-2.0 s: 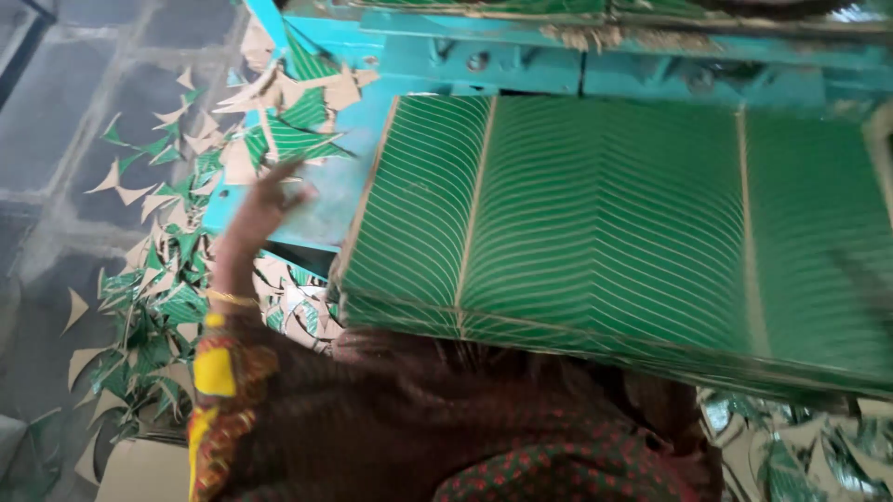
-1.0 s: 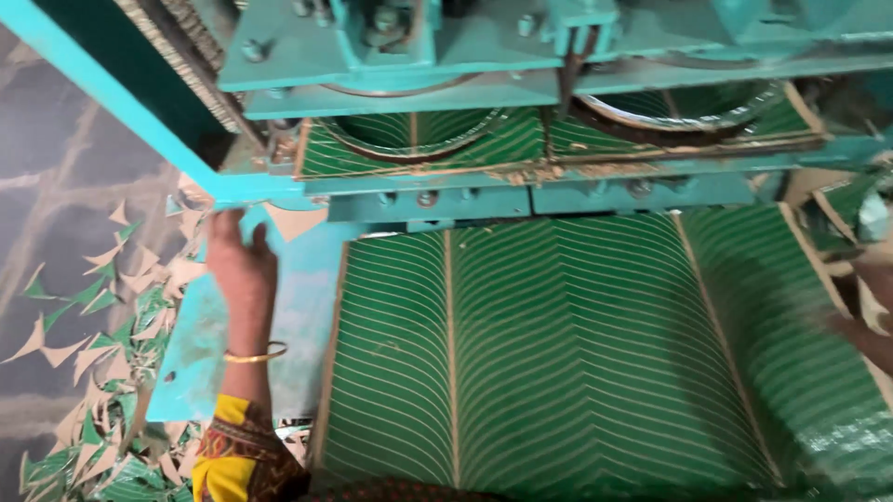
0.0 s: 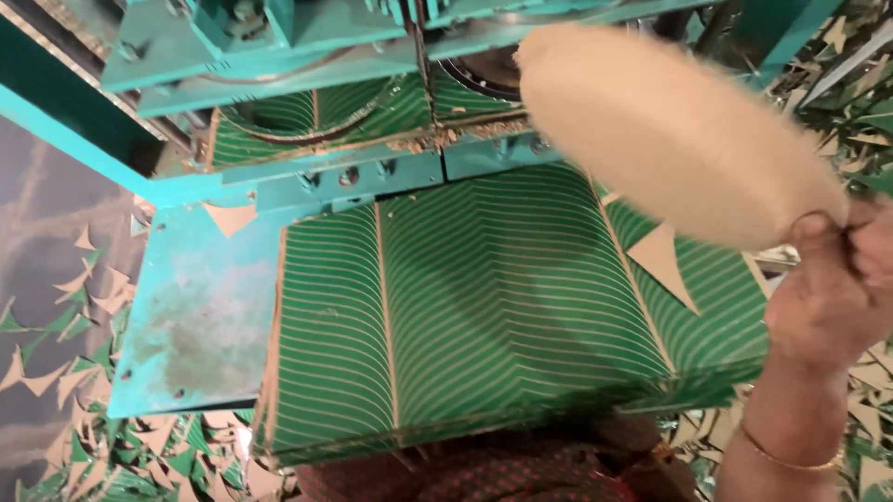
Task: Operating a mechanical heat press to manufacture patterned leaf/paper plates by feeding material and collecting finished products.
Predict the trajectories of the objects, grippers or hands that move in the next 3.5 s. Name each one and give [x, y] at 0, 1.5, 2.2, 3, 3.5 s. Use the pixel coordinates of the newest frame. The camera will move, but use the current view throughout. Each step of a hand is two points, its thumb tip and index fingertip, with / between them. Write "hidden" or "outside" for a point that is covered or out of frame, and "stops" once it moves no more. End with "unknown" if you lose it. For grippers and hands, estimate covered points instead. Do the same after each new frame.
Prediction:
green leaf-pattern plate: [677, 137] [615, 284] [106, 359] hidden hidden
green cut-out sheet trim: [237, 148] [623, 214] [490, 324] hidden hidden
right hand: [800, 228]/[798, 230] outside/[779, 241] [569, 213]/[564, 213] unknown

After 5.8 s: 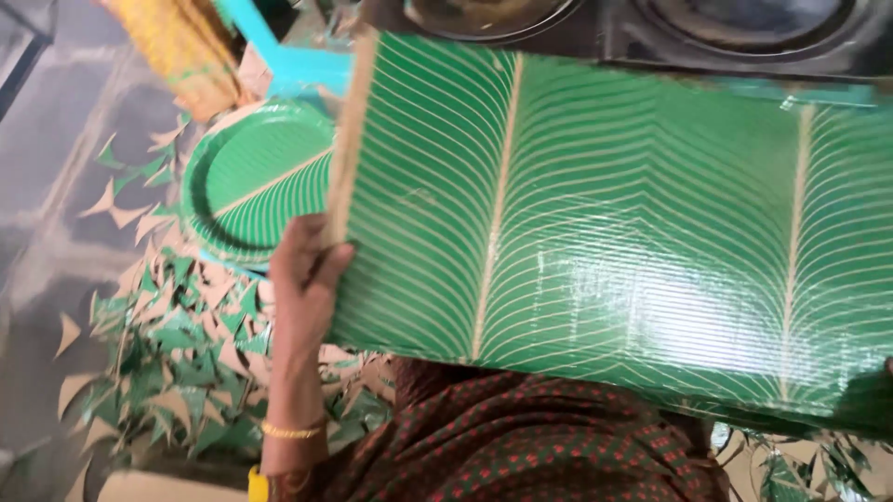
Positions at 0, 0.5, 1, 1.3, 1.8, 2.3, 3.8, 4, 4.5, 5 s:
green leaf-pattern paper sheet: [642, 230] [619, 208] [647, 77] [640, 51] [626, 48] [632, 20] [650, 61] hidden hidden hidden
left hand: [353, 248]/[335, 223] [352, 271]/[341, 246] [354, 89]/[355, 77] [360, 49]/[354, 41] [366, 48]/[364, 42] [363, 39]/[326, 30] [502, 211]/[483, 157] [500, 214]/[482, 160] [431, 94]/[411, 51] outside

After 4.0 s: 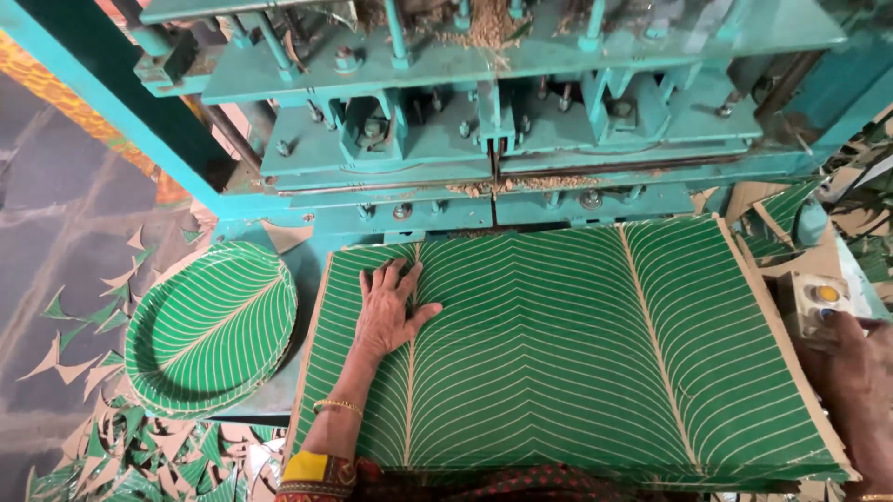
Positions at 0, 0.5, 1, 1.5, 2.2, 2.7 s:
green leaf-pattern plate: hidden hidden outside outside outside [771, 177]
green leaf-pattern plate: hidden hidden hidden outside outside [380, 354]
green cut-out sheet trim: hidden hidden outside outside outside [623, 464]
left hand: [442, 309]/[417, 263] [354, 226]/[331, 195] outside outside outside [540, 469]/[540, 408]
right hand: [795, 350]/[837, 327] [801, 304]/[840, 263] outside outside outside [886, 236]/outside

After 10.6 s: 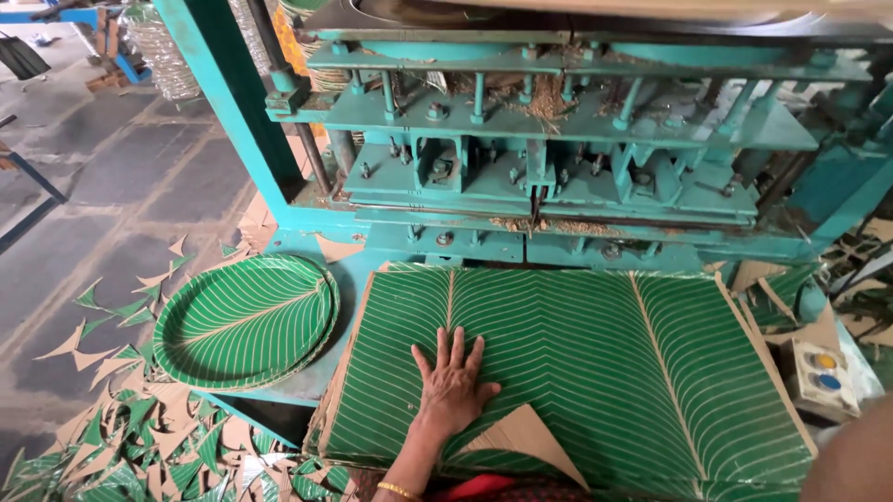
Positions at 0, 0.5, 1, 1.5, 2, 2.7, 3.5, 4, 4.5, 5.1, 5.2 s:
green leaf-pattern paper sheet: hidden hidden hidden [565, 35] [567, 16] [563, 2] [567, 4] [569, 4] [569, 4] [569, 4] hidden
left hand: [498, 387]/[476, 337] [498, 388]/[475, 338] [229, 130]/[292, 124] [219, 33]/[227, 57] [257, 35]/[257, 30] [249, 32]/[246, 43] unknown

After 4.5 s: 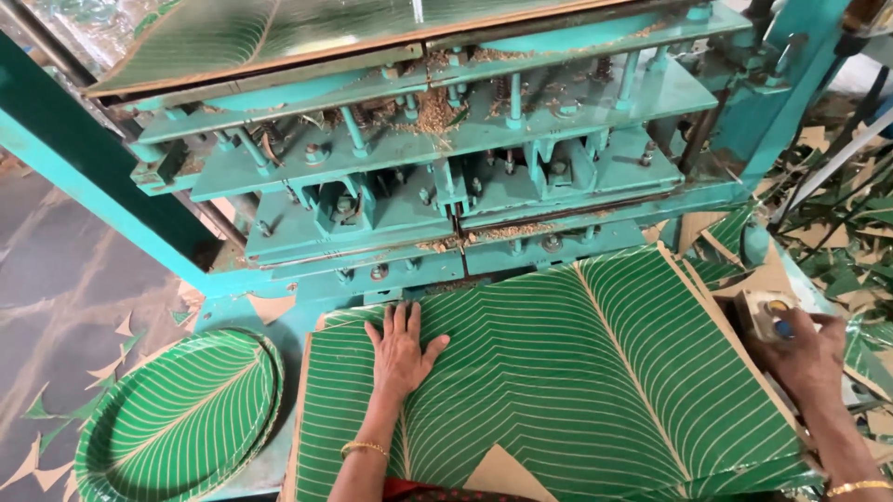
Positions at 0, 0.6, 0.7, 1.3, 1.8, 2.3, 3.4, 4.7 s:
green leaf-pattern plate: hidden hidden hidden hidden hidden hidden [389, 363] [222, 445]
left hand: [446, 336]/[412, 302] [448, 338]/[414, 305] [448, 339]/[414, 305] [448, 339]/[412, 306] [354, 281]/[318, 248] [362, 254]/[326, 211] [415, 412]/[418, 401] [125, 490]/[124, 484]
right hand: [755, 340]/[781, 312] [748, 343]/[784, 315] [748, 341]/[782, 315] [746, 340]/[779, 308] [717, 311]/[735, 265] [564, 213]/[590, 155] [622, 321]/[620, 313] [663, 321]/[648, 300]

